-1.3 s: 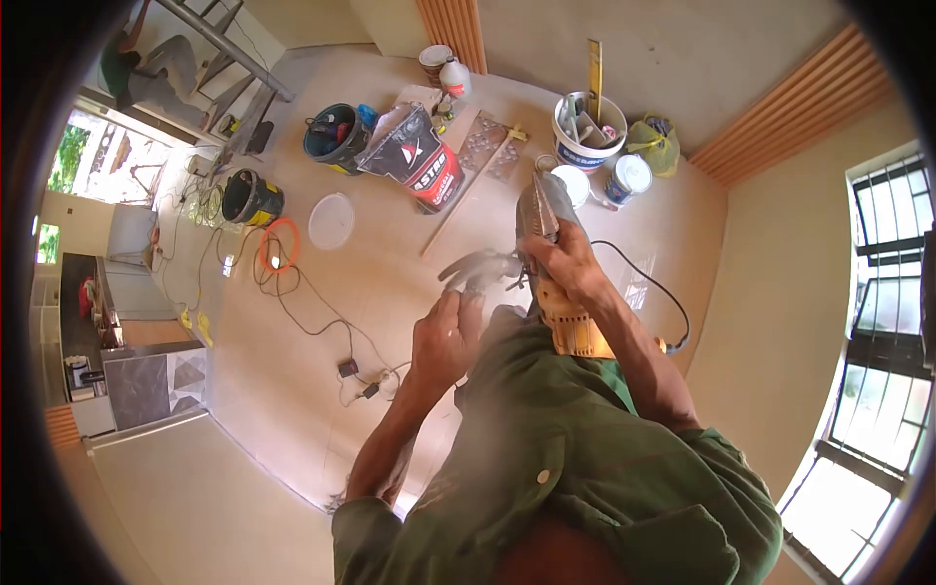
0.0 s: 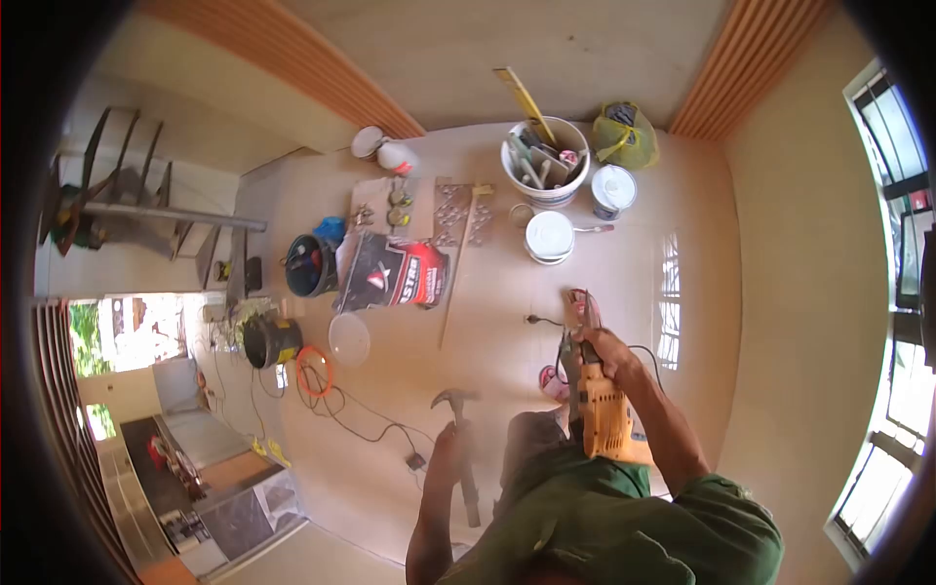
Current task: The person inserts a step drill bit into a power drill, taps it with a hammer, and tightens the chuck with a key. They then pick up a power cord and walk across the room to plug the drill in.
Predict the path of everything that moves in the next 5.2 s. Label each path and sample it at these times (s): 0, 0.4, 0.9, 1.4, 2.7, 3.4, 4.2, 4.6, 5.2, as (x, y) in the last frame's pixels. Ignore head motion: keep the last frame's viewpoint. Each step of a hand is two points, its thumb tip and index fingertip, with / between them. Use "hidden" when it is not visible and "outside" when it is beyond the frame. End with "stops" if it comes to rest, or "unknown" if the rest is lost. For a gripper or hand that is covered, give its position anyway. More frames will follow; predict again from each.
orange power drill: (603, 405) (634, 344) (638, 337) (639, 281) (556, 427) (264, 469) (207, 457) (216, 448) (187, 455)
claw hammer: (462, 450) (507, 285) (536, 132) hidden hidden hidden hidden hidden hidden
black drill power cord with plug: (562, 348) (621, 260) (623, 272) (604, 248) (474, 461) (258, 504) (209, 479) (216, 467) hidden
left hand: (473, 432)/(468, 429) (512, 286)/(506, 283) (534, 136)/(533, 134) (604, 242)/(600, 255) (460, 471)/(466, 456) (270, 531)/(263, 511) (219, 481)/(218, 478) (221, 469)/(223, 467) (191, 459)/(192, 455)
right hand: (577, 334)/(576, 339) (615, 293)/(614, 300) (630, 300)/(629, 306) (623, 253)/(621, 259) (530, 411)/(537, 414) (247, 453)/(260, 470) (202, 454)/(213, 461) (209, 442)/(216, 451) (184, 454)/(190, 457)

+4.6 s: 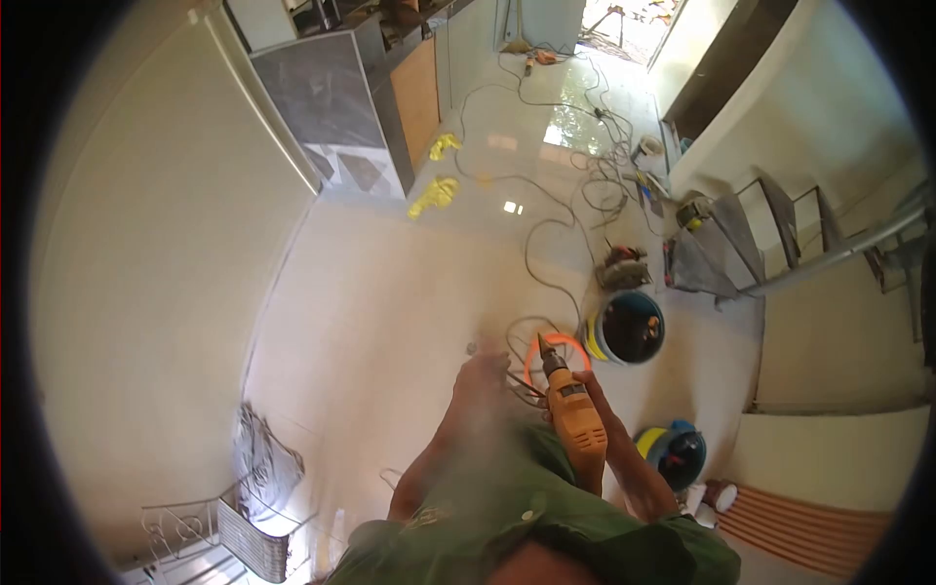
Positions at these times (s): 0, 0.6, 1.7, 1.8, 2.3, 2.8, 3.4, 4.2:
orange power drill: (573, 414) (541, 173) (595, 53) (594, 47) (602, 24) (605, 20) (632, 24) (607, 28)
black drill power cord with plug: (522, 386) hidden (556, 58) (557, 45) (541, 51) (545, 33) (569, 6) (584, 12)
left hand: (507, 369)/(504, 357) (510, 143)/(516, 148) (537, 44)/(543, 46) (537, 29)/(543, 31) (514, 26)/(518, 29) (512, 4)/(513, 5) (560, 2)/(560, 4) (590, 13)/(590, 17)
right hand: (584, 367)/(559, 382) (537, 147)/(523, 163) (599, 48)/(586, 51) (598, 41)/(583, 45) (612, 24)/(599, 26) (617, 23)/(603, 21) (641, 23)/(629, 21) (625, 32)/(619, 32)

